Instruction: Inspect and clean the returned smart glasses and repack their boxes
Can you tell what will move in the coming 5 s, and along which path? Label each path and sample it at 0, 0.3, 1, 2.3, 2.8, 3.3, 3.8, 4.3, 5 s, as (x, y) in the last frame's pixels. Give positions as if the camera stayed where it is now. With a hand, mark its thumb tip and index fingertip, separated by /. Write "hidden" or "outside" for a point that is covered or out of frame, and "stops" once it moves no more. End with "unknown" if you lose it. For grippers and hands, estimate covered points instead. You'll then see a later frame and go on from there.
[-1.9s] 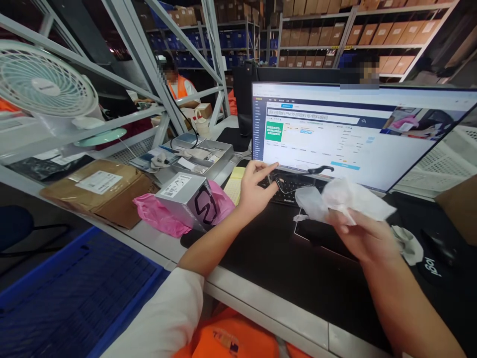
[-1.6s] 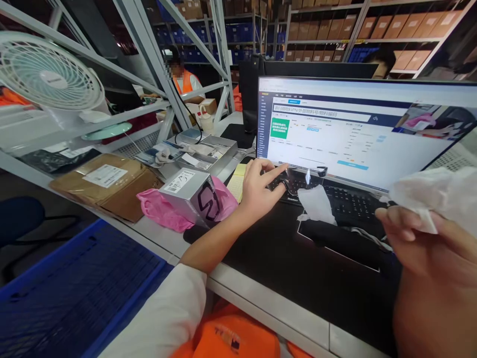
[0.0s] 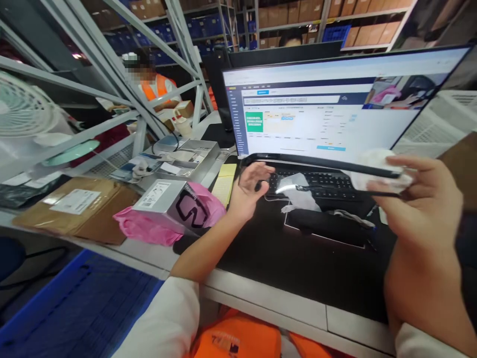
black-framed smart glasses: (298, 177) (284, 166) (286, 197) (283, 195) (284, 198) (282, 191) (281, 194) (281, 194) (287, 201)
white cleaning wipe: (380, 172) (348, 184) (296, 202) (295, 206) (297, 202) (288, 206) (293, 205) (295, 204) (307, 200)
left hand: (267, 185)/(264, 166) (261, 175)/(250, 160) (281, 195)/(285, 180) (274, 192)/(281, 175) (276, 194)/(284, 178) (272, 188)/(278, 172) (280, 197)/(286, 180) (280, 197)/(287, 181) (282, 198)/(289, 183)

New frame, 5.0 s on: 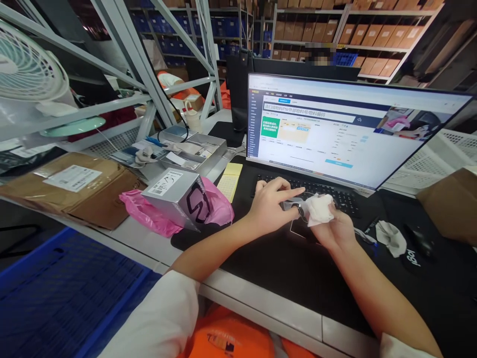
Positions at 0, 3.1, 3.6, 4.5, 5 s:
black-framed smart glasses: (299, 207) hidden hidden (288, 137) (305, 155)

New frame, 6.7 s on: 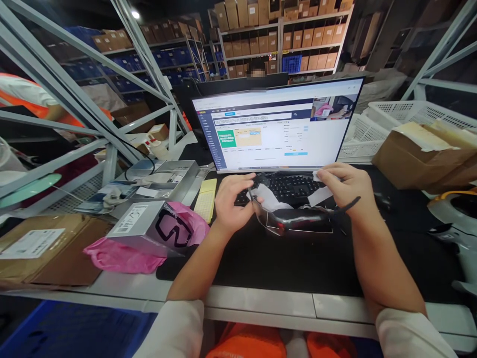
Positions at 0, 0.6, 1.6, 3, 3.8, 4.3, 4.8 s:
black-framed smart glasses: (282, 211) (275, 211) (268, 194) (228, 155) (210, 151) (207, 152) (220, 154)
white protective paper strip: (320, 195) (351, 241) (301, 190) (237, 157) (222, 153) (217, 156) (230, 157)
translucent white sleeve bag: (269, 199) (269, 199) (269, 199) (269, 199) (272, 218) (287, 189) (346, 208)
left hand: (266, 201)/(254, 186) (260, 204)/(256, 185) (268, 194)/(263, 179) (231, 173)/(224, 164) (212, 171)/(210, 159) (207, 173)/(204, 160) (221, 179)/(220, 163)
right hand: (318, 171)/(315, 179) (310, 198)/(324, 209) (294, 196)/(288, 197) (287, 195)/(281, 186) (282, 212)/(281, 201) (295, 163)/(302, 171) (346, 190)/(351, 195)

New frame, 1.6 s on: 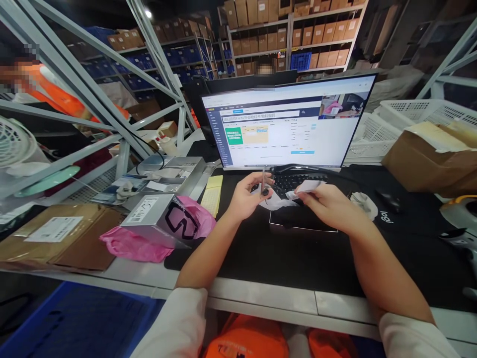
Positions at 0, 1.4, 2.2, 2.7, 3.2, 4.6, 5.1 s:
black-framed smart glasses: (274, 190) (236, 150) (219, 146) (216, 146) (229, 149) (210, 148) (281, 191)
white protective paper strip: (307, 187) (245, 153) (230, 148) (226, 150) (238, 152) (219, 149) (289, 194)
translucent white sleeve bag: (277, 202) (277, 202) (277, 213) (293, 185) (352, 206) (439, 216) (340, 269)
left hand: (274, 190)/(269, 175) (238, 168)/(232, 159) (220, 165)/(218, 154) (215, 167)/(213, 155) (229, 172)/(228, 158) (226, 170)/(227, 160) (280, 212)/(288, 200)
right hand: (299, 193)/(294, 194) (292, 192)/(286, 182) (287, 209)/(286, 198) (302, 160)/(309, 168) (353, 189)/(358, 194) (461, 239)/(468, 247) (341, 234)/(361, 251)

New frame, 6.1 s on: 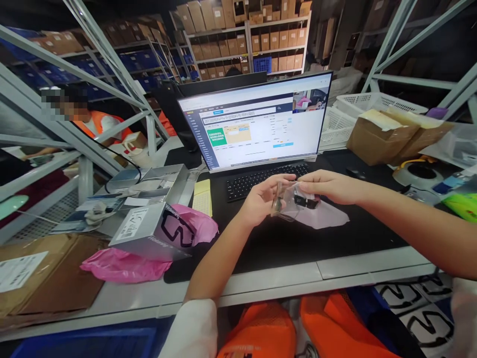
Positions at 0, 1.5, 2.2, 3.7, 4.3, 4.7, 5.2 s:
black-framed smart glasses: (294, 199) (317, 183) (295, 199) hidden hidden hidden hidden
translucent white sleeve bag: (317, 212) (319, 199) (292, 214) (354, 202) (345, 188) (312, 207) (346, 195)
grey pouch with blue drawstring: hidden hidden hidden (322, 191) (305, 181) (281, 207) (280, 207)
left hand: (288, 208)/(288, 185) (293, 196)/(292, 189) (282, 204)/(273, 208) (322, 188)/(318, 186) (294, 154)/(303, 146) (266, 189)/(271, 200) (274, 206)/(284, 192)
right hand: (296, 185)/(308, 197) (321, 176)/(327, 186) (296, 196)/(309, 203) (341, 187)/(337, 194) (337, 170)/(318, 160) (303, 208)/(310, 217) (351, 160)/(348, 167)

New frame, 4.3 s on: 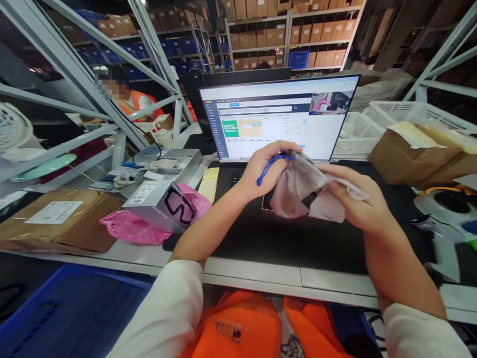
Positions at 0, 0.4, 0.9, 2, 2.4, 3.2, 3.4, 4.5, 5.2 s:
translucent white sleeve bag: (332, 201) (298, 213) (330, 209) (281, 198) (265, 212) (280, 178) (278, 180) (252, 197) (279, 190)
grey pouch with blue drawstring: (294, 186) (267, 206) (269, 207) (256, 197) (246, 212) (263, 174) (262, 176) (269, 195) (279, 177)
left hand: (288, 157)/(299, 151) (257, 186)/(261, 197) (263, 204)/(276, 193) (260, 192)/(266, 175) (256, 196)/(269, 177) (252, 179)/(248, 186) (252, 179)/(248, 187) (277, 215)/(271, 223) (276, 184)/(276, 171)
right hand: (327, 181)/(313, 168) (288, 211)/(293, 222) (342, 174)/(338, 180) (290, 180)/(276, 185) (273, 204)/(263, 211) (288, 177)/(281, 174) (284, 178)/(278, 178) (266, 197)/(265, 199) (285, 183)/(273, 184)

